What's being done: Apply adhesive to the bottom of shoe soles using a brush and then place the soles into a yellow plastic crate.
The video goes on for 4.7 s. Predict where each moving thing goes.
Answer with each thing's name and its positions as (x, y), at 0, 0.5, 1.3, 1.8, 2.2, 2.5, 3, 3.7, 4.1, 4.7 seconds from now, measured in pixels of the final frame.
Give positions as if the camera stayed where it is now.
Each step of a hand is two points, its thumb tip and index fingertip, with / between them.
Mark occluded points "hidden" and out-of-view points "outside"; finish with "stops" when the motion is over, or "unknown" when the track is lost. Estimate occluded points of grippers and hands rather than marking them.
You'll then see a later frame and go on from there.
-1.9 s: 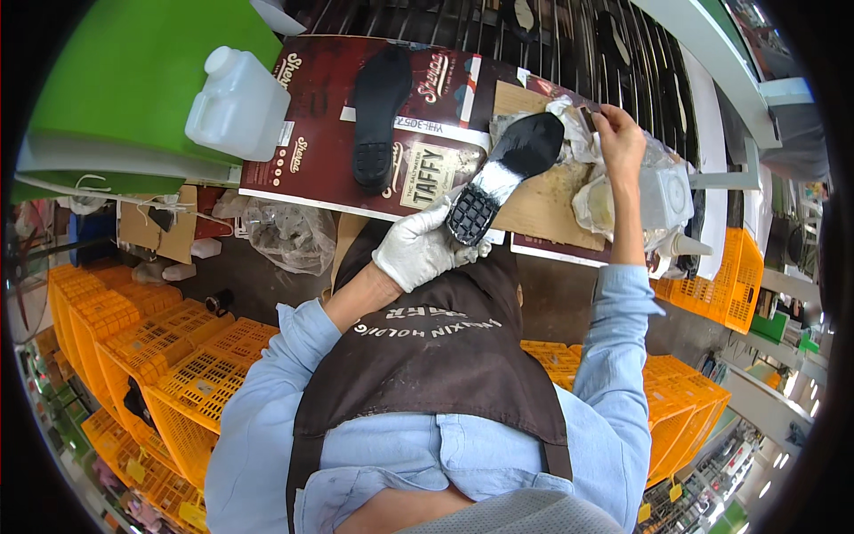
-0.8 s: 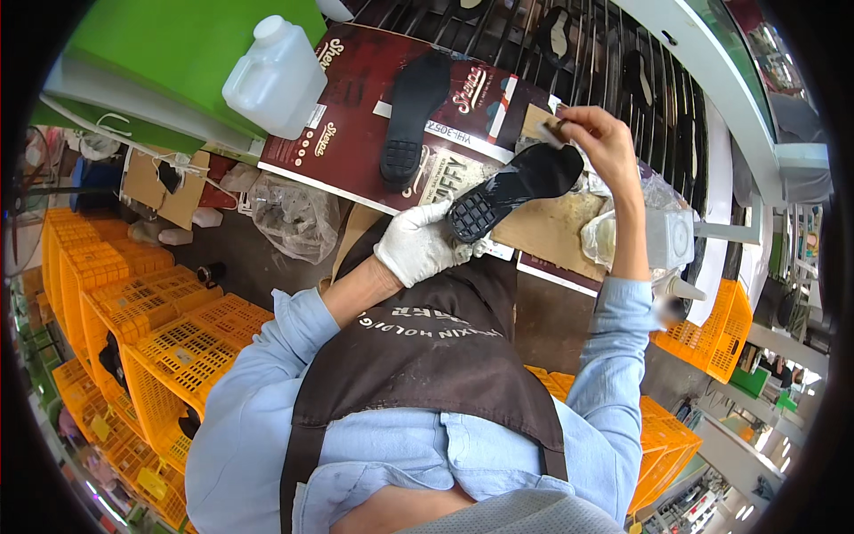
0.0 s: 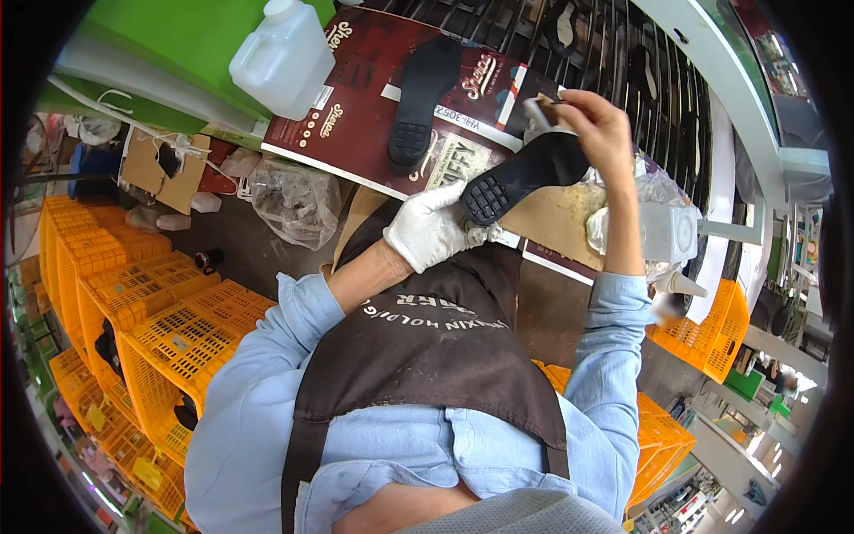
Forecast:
black shoe sole: (526, 174) (524, 172) (525, 174) (528, 175) (529, 171) (529, 171) (525, 174) (509, 171) (528, 179) outside
small adhesive brush: (542, 108) (552, 124) (592, 132) (583, 134) (542, 178) (525, 195) (535, 161) (516, 154) (560, 118) (611, 186)
left hand: (455, 181)/(490, 177) (454, 181)/(488, 177) (449, 183)/(486, 181) (459, 184)/(495, 179) (463, 180)/(496, 175) (469, 181)/(501, 173) (477, 190)/(509, 173) (441, 179)/(467, 168) (464, 193)/(493, 175) outside
right hand: (555, 116)/(553, 103) (570, 118)/(568, 105) (605, 132)/(609, 125) (593, 146)/(595, 130) (557, 197)/(558, 180) (547, 212)/(550, 185) (556, 150)/(556, 120) (529, 142)/(532, 109) (573, 129)/(590, 102) (608, 198)/(617, 184)

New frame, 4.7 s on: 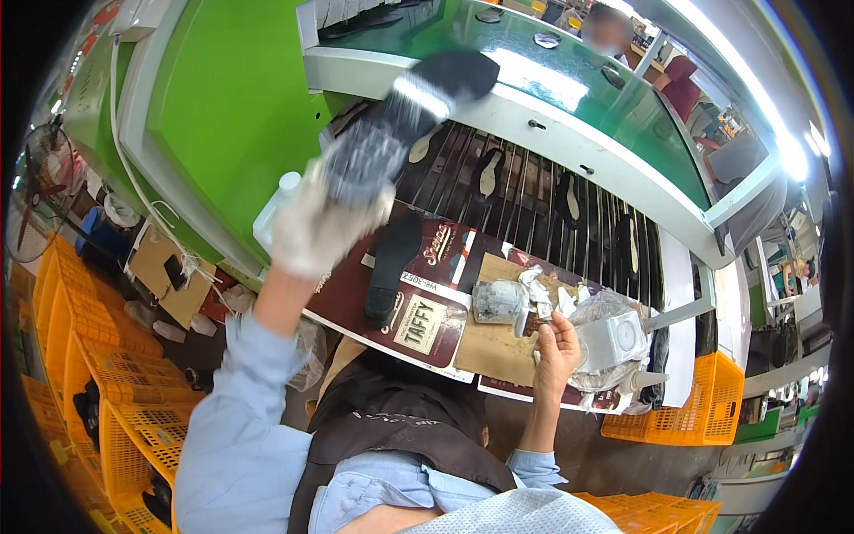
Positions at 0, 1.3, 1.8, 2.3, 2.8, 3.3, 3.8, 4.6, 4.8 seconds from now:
black shoe sole: (392, 264) (392, 258) (388, 263) (439, 251) (498, 330) (498, 330) (490, 332) (480, 331) (477, 332)
small adhesive brush: (546, 316) (574, 349) (572, 351) (580, 354) (580, 335) (500, 329) (546, 304) (547, 274) (527, 278)
left hand: (313, 154)/(359, 131) (386, 299)/(368, 266) (359, 266)/(366, 267) (421, 314)/(418, 277) (479, 375)/(484, 361) (477, 376)/(488, 362) (465, 378)/(475, 359) (445, 371)/(461, 353) (443, 368)/(460, 352)
right hand: (543, 327)/(552, 314) (574, 352)/(581, 346) (574, 355)/(580, 348) (580, 360)/(588, 352) (584, 344)/(589, 334) (519, 330)/(523, 320) (548, 302)/(553, 296) (548, 275)/(549, 267) (535, 273)/(536, 264)

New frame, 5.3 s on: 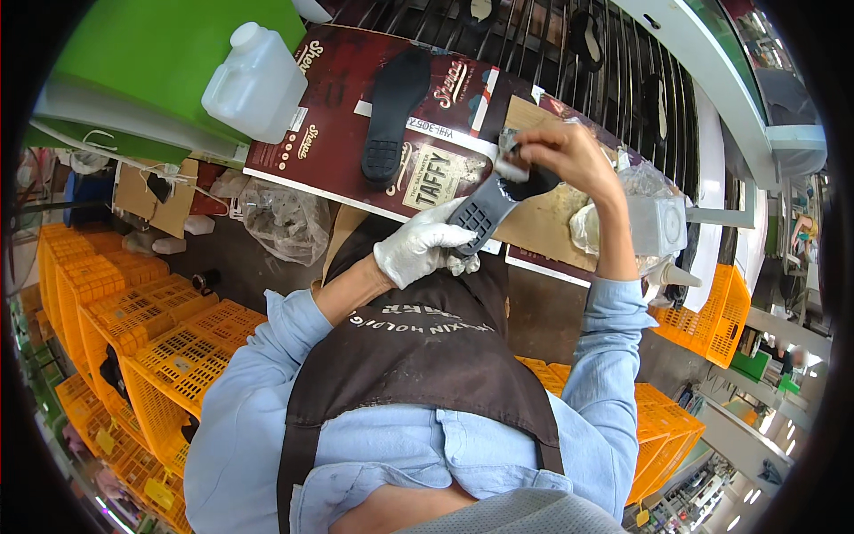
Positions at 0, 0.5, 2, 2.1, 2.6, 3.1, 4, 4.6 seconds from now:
black shoe sole: (498, 200) (486, 201) (513, 180) (513, 179) (517, 181) (526, 183) (530, 183) (518, 186)
small adhesive brush: (512, 164) (489, 190) (503, 202) (491, 226) (490, 219) (499, 216) (556, 167) (566, 153)
left hand: (471, 234)/(487, 218) (475, 244)/(488, 215) (444, 172)/(495, 179) (443, 170)/(498, 179) (446, 171)/(508, 190) (456, 170)/(523, 202) (482, 208)/(504, 193) (460, 208)/(487, 191)
right hand: (536, 149)/(531, 137) (513, 162)/(508, 148) (518, 227)/(519, 210) (508, 248)/(508, 231) (503, 245)/(503, 231) (507, 238)/(511, 224) (578, 166)/(587, 149) (587, 148)/(596, 132)

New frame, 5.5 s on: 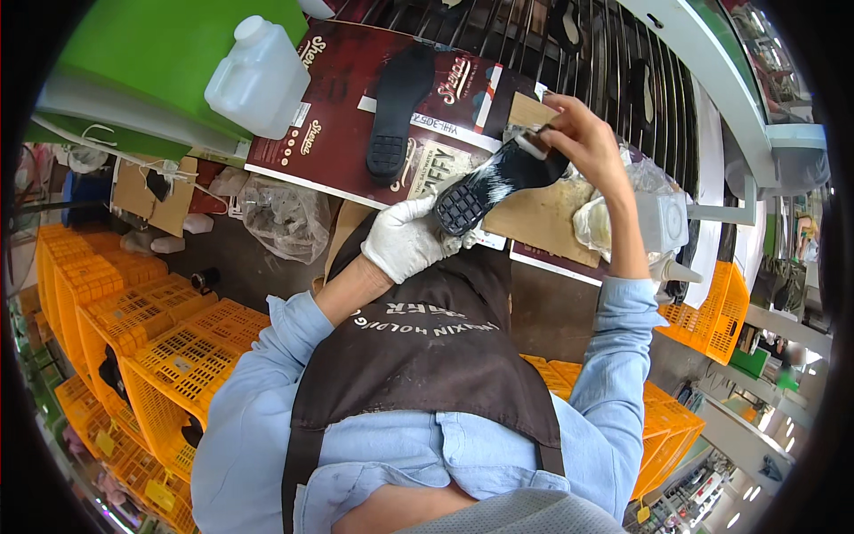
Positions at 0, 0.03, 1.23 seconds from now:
small adhesive brush: (534, 142) (537, 138) (505, 124)
right hand: (567, 125)/(569, 96) (565, 125)/(567, 96) (516, 120)/(516, 93)

